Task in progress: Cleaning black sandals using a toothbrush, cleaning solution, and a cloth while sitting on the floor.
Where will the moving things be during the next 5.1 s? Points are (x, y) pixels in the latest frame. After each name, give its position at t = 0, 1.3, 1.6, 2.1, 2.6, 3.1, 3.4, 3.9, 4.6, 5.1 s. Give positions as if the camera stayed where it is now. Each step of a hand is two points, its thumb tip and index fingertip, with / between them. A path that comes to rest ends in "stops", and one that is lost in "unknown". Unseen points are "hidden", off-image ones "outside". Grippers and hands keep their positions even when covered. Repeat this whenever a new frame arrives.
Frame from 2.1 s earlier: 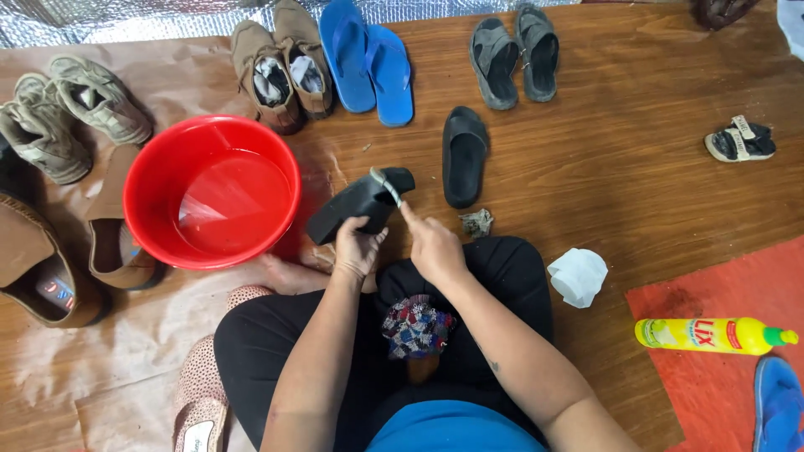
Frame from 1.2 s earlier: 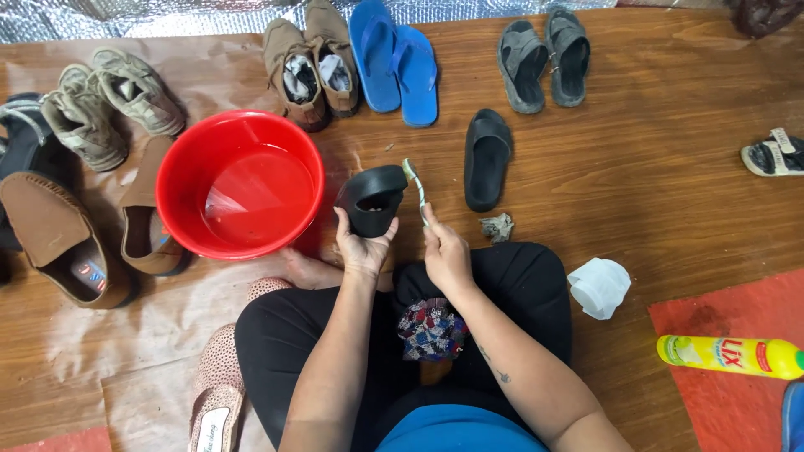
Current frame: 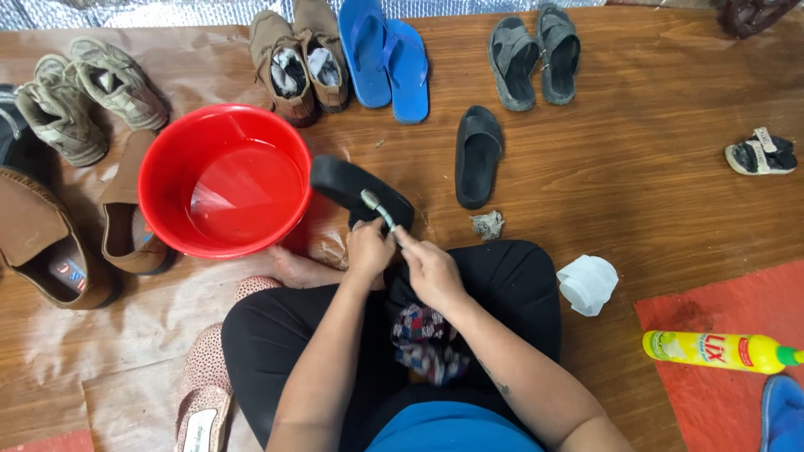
black slide sandal: (362, 195) (343, 173) (364, 188) (337, 216) (339, 219) (341, 217) (340, 215) (358, 217) (361, 208) (365, 210)
green and white toothbrush: (386, 217) (424, 219) (457, 184) (375, 225) (394, 190) (369, 208) (367, 204) (393, 193) (394, 212) (404, 194)
left hand: (396, 232)/(388, 230) (368, 220)/(322, 180) (374, 206)/(330, 179) (329, 226)/(303, 203) (328, 226)/(302, 214) (332, 224)/(309, 213) (325, 219)/(310, 214) (342, 257)/(324, 197) (340, 256)/(344, 198) (354, 252)/(333, 193)
right hand: (406, 250)/(397, 224) (427, 237)/(429, 219) (452, 222)/(455, 203) (401, 237)/(390, 225) (407, 216)/(399, 212) (391, 226)/(381, 217) (392, 222)/(382, 210) (408, 215)/(399, 206) (419, 227)/(415, 222) (421, 215)/(412, 201)

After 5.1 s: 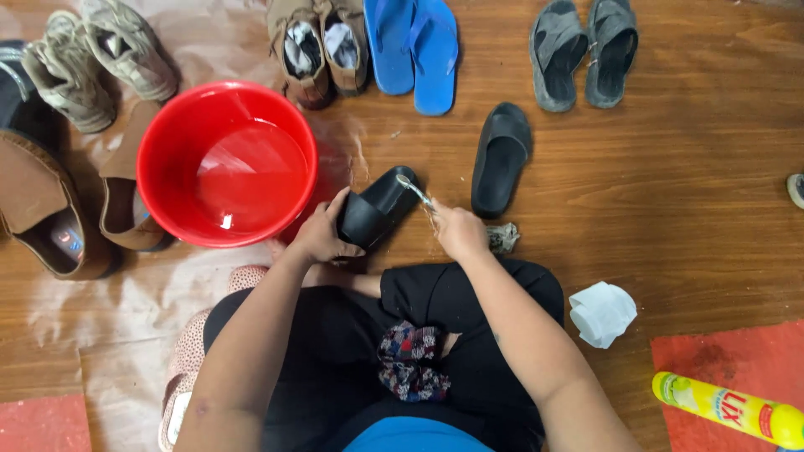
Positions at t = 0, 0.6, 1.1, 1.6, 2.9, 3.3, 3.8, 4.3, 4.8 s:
black slide sandal: (377, 208) (369, 205) (364, 209) (362, 207) (376, 199) (384, 199) (378, 187) stops
green and white toothbrush: (421, 195) (401, 193) (411, 184) (389, 201) (397, 215) (448, 170) (410, 194) (392, 196) (419, 173)
left hand: (361, 254)/(345, 187) (362, 239)/(333, 189) (359, 236)/(329, 191) (357, 240)/(330, 192) (343, 222)/(328, 220) (354, 226)/(340, 209) stops
right hand: (437, 220)/(429, 203) (421, 216)/(413, 199) (424, 210)/(418, 194) (411, 224)/(402, 206) (421, 232)/(410, 215) (450, 203)/(451, 179) (425, 228)/(415, 202) (421, 222)/(406, 197) (430, 209)/(420, 185)

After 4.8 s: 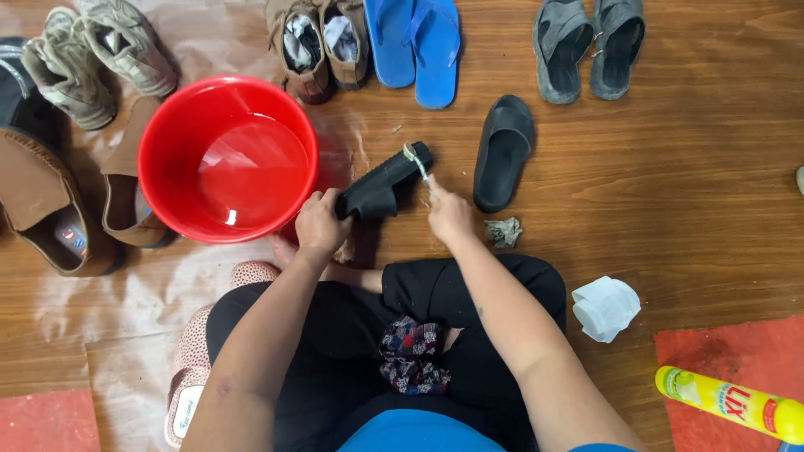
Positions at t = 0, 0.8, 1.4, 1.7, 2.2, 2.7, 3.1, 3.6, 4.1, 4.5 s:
black slide sandal: (504, 152) (504, 152) (504, 152) (504, 152) (504, 152) (504, 152) (504, 152) (505, 148) (533, 142) (465, 174)
green and white toothbrush: (421, 168) (408, 182) (431, 169) (421, 172) (487, 153) (485, 158) (534, 127) (546, 130) (576, 152) (510, 165)
left hand: (352, 220)/(339, 200) (354, 216)/(336, 202) (354, 217)/(337, 201) (353, 216)/(335, 201) (348, 214)/(330, 216) (295, 229)/(276, 241) (261, 308)/(235, 301) (268, 314)/(251, 300) (280, 312)/(263, 307) (404, 268)/(403, 253)
right hand: (433, 205)/(422, 180) (430, 208)/(421, 184) (440, 199)/(436, 175) (433, 203)/(426, 177) (477, 185)/(490, 169) (478, 192)/(474, 185) (503, 147)/(514, 146) (531, 125)/(539, 126) (535, 138)/(570, 145) (478, 150)/(507, 163)

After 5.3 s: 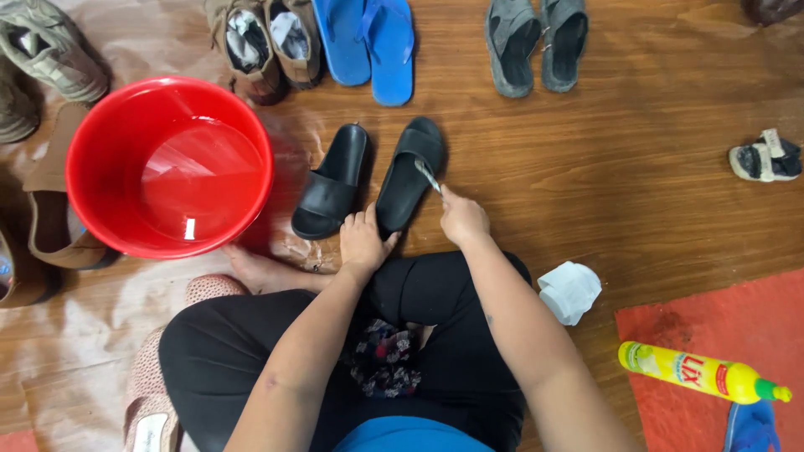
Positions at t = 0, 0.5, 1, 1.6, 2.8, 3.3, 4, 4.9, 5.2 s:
black slide sandal: (410, 176) (396, 173) (397, 173) (395, 171) (391, 166) (383, 175) (387, 158) (284, 208) (262, 205)
green and white toothbrush: (433, 181) (419, 188) (409, 211) (426, 180) (414, 187) (424, 177) (438, 137) (330, 227) (341, 202)
left hand: (396, 237)/(371, 205) (395, 236)/(365, 203) (388, 234)/(361, 202) (386, 231)/(359, 200) (384, 224)/(353, 198) (376, 238)/(343, 206) (376, 138)/(381, 147) (245, 184)/(281, 163) (241, 185)/(280, 161)
right hand: (446, 209)/(438, 190) (445, 220)/(432, 203) (439, 226)/(422, 215) (443, 202)/(436, 189) (433, 212)/(423, 202) (432, 205)/(428, 186) (439, 168)/(451, 142) (381, 241)/(353, 223) (400, 221)/(365, 204)

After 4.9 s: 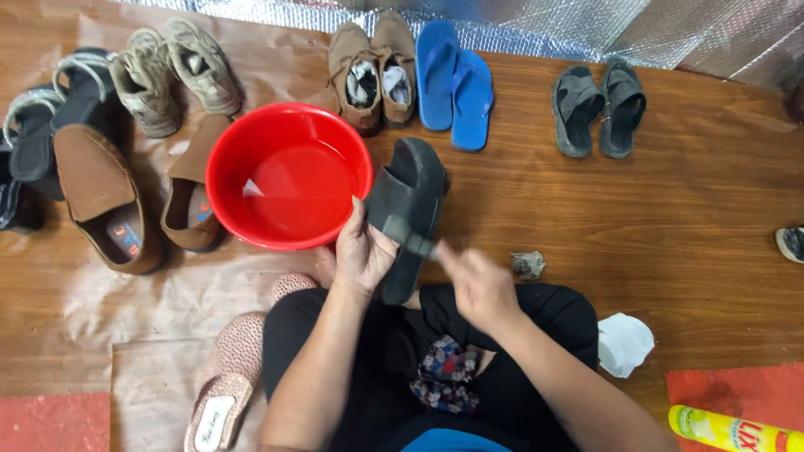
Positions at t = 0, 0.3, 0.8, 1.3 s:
green and white toothbrush: (421, 244) (437, 223) (449, 195) (444, 203)
left hand: (356, 198)/(385, 186) (357, 198)/(388, 184) (391, 209)/(384, 209) (386, 208)/(381, 209)
right hand: (462, 262)/(442, 242) (483, 246)/(458, 227) (486, 229)/(468, 202) (475, 241)/(461, 213)

